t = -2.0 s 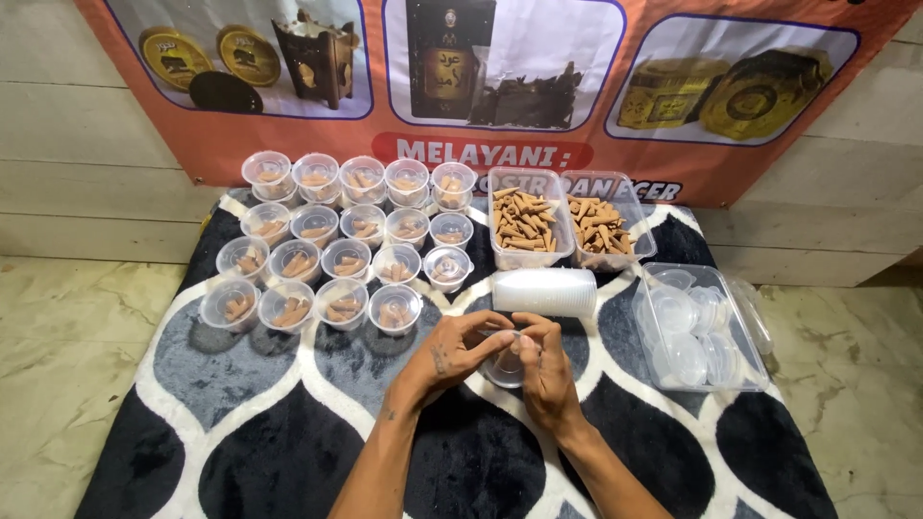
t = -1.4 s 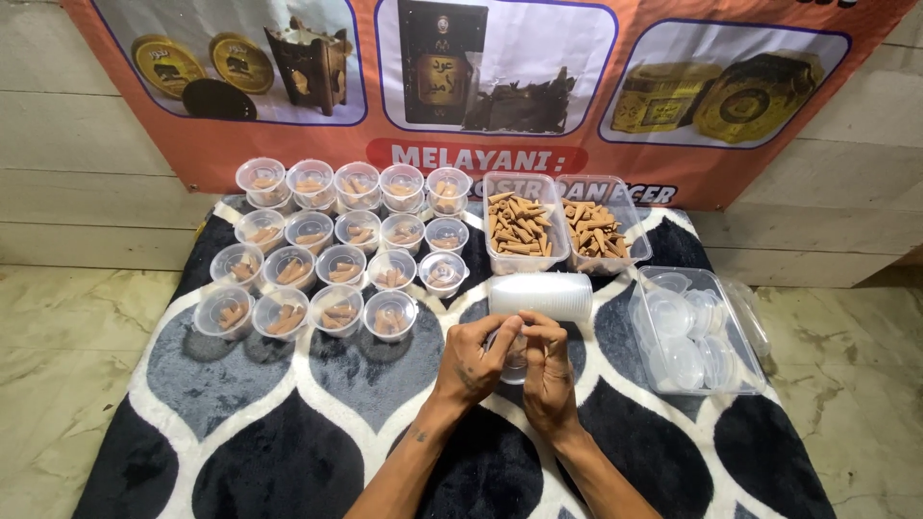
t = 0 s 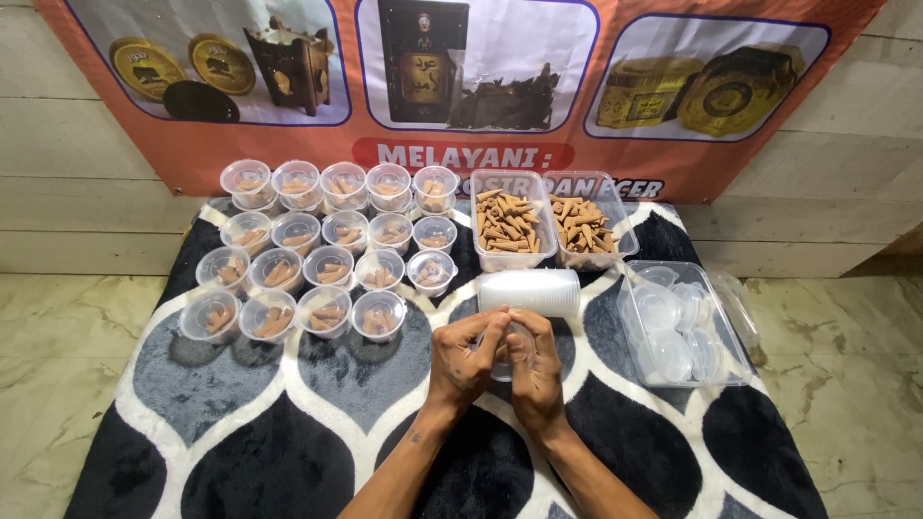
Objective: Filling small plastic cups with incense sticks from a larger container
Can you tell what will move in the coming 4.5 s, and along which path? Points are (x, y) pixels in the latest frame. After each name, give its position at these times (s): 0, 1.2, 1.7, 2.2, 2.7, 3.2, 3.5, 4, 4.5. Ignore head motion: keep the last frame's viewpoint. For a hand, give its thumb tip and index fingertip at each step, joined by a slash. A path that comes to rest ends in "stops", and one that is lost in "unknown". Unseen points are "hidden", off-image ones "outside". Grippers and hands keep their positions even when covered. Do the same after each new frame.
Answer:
lidded clear cup of incense cones: (503, 353) (490, 346) (489, 345) (485, 339) (482, 340) (308, 274) (235, 221) stops
left hand: (504, 320)/(513, 311) (486, 309)/(498, 310) (483, 310)/(498, 315) (486, 319)/(494, 308) (502, 378)/(489, 296) (333, 298)/(315, 241) (249, 235)/(238, 217) (255, 228)/(234, 211) (259, 232)/(235, 220)
right hand: (512, 340)/(510, 315) (501, 349)/(498, 305) (475, 371)/(495, 305) (470, 371)/(500, 304) (474, 368)/(492, 315) (454, 383)/(476, 314) (454, 380)/(470, 318) stops

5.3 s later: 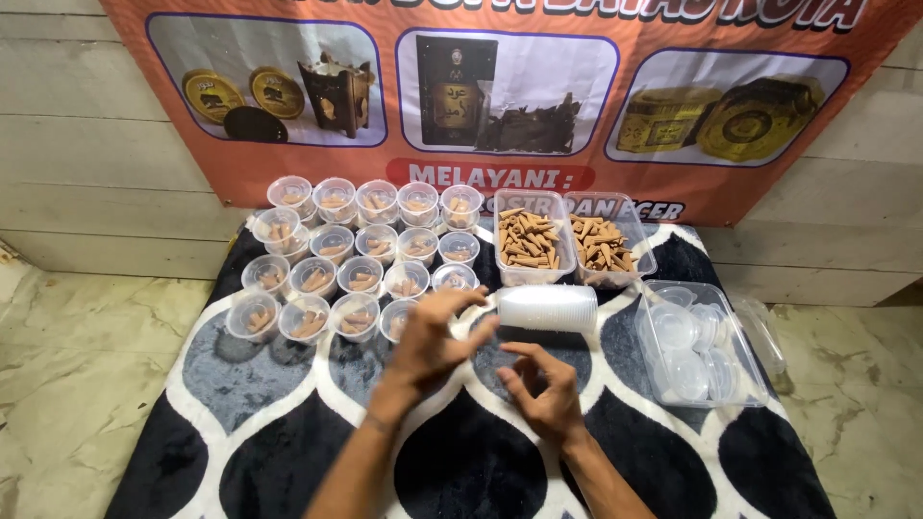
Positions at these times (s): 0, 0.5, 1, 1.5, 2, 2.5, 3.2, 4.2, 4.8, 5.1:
open clear plastic cup: hidden hidden hidden (588, 308) (597, 308) (615, 307) (545, 330) (508, 378) stops
left hand: (498, 325)/(491, 303) (530, 365)/(497, 311) (529, 361)/(501, 307) (526, 365)/(496, 308) (526, 364)/(496, 307) (526, 365)/(494, 308) (491, 330)/(492, 345) (525, 420)/(507, 354) (520, 412)/(503, 356) (521, 413)/(513, 353)
right hand: (500, 371)/(499, 348) (602, 320)/(603, 302) (598, 325)/(594, 307) (590, 326)/(587, 313) (588, 327)/(590, 317) (622, 327)/(614, 316) (577, 351)/(563, 343) (528, 373)/(520, 358) (521, 360)/(519, 356) (521, 360)/(518, 359)

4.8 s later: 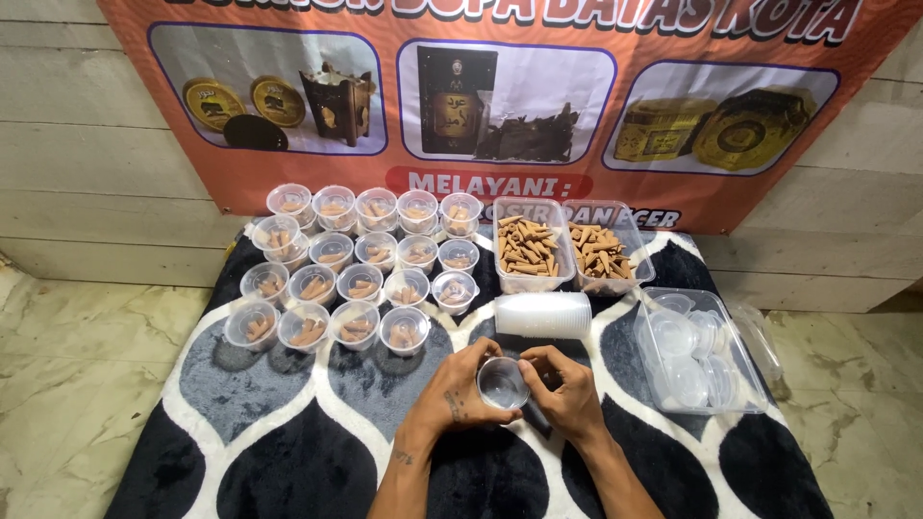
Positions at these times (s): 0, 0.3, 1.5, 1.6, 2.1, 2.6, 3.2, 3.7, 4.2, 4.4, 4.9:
brown incense cone: hidden hidden hidden hidden hidden (532, 221) (529, 293) (505, 364) (504, 369) (503, 370) (491, 373)
left hand: (520, 418)/(502, 362) (521, 419)/(513, 359) (521, 411)/(506, 363) (522, 409)/(506, 363) (521, 412)/(506, 357) (523, 413)/(507, 356) (521, 411)/(504, 355) (516, 395)/(503, 347) stops
right hand: (520, 366)/(519, 362) (521, 366)/(518, 365) (537, 246)/(532, 235) (539, 238)/(529, 235) (531, 238)/(536, 243) (520, 229)/(526, 232) (535, 309)/(533, 293) (518, 372)/(512, 362) (518, 374)/(510, 364) (517, 375)/(508, 364) (521, 374)/(506, 352)

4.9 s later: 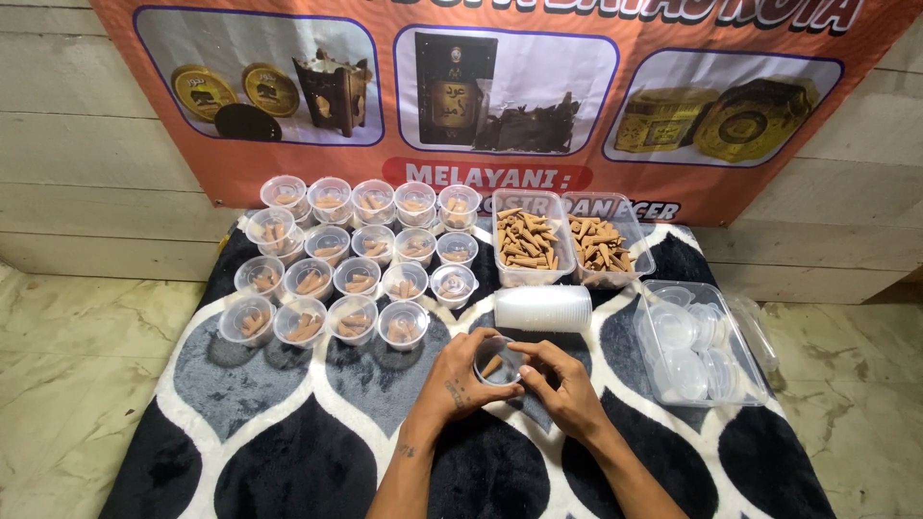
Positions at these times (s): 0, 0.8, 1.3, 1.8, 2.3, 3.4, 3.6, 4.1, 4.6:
right hand: (523, 368)/(507, 346) (519, 371)/(506, 352) (520, 368)/(506, 352) (519, 369)/(506, 353) (527, 365)/(514, 356) (538, 240)/(529, 240) (540, 243)/(528, 218) (549, 249)/(527, 241) (535, 231)/(521, 213)

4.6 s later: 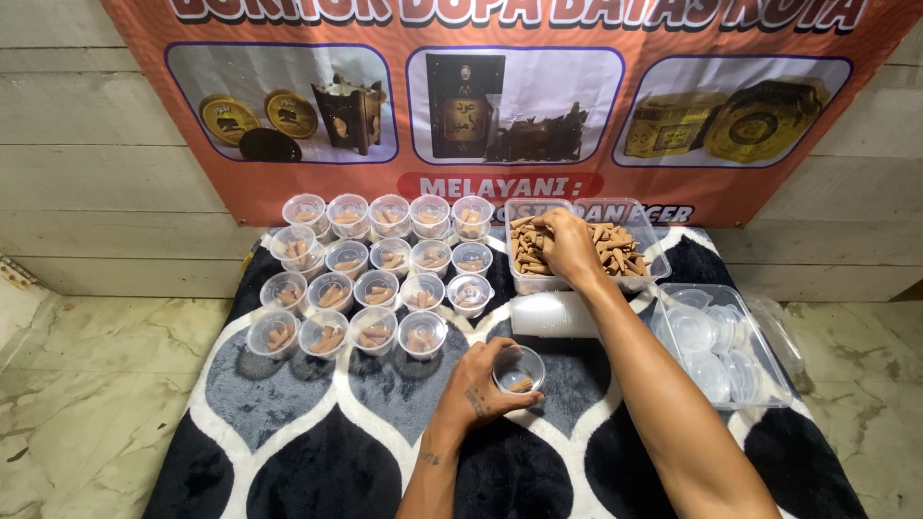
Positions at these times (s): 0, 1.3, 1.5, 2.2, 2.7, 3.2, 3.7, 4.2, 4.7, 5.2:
brown incense cone: (525, 221) (522, 359) (522, 362) (523, 361) (510, 376) stops
right hand: (548, 239)/(533, 222) (530, 372)/(521, 355) (530, 373)/(520, 358) (534, 372)/(524, 356) (528, 373)/(521, 348) (541, 376)/(526, 356) (539, 372)/(526, 356) (544, 369)/(538, 342) (555, 272)/(549, 256) (540, 270)/(539, 269)

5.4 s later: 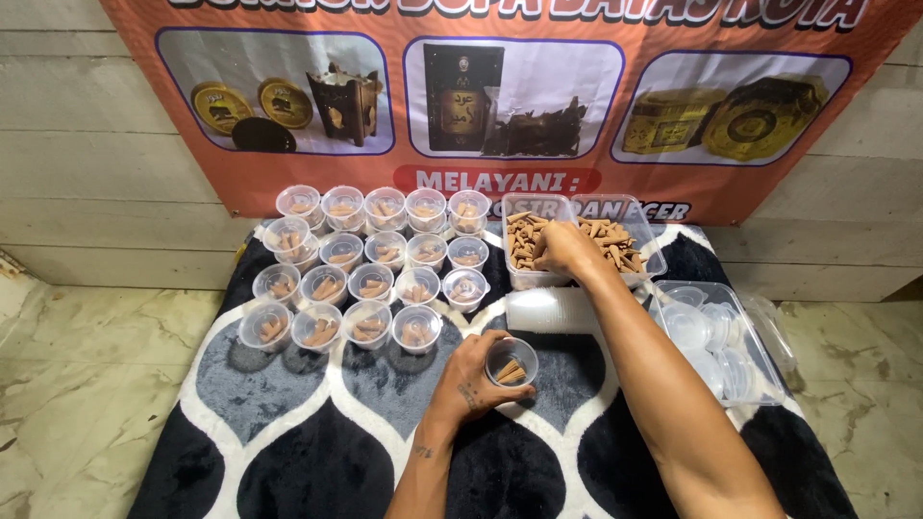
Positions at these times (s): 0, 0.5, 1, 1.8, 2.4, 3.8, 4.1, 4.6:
brown incense cone: hidden hidden (533, 222) (543, 340) (518, 348) (504, 357) stops
right hand: (533, 268)/(530, 264) (532, 265)/(530, 262) (536, 235)/(532, 223) (542, 351)/(539, 333) (529, 362)/(528, 341) (536, 361)/(526, 343) stops

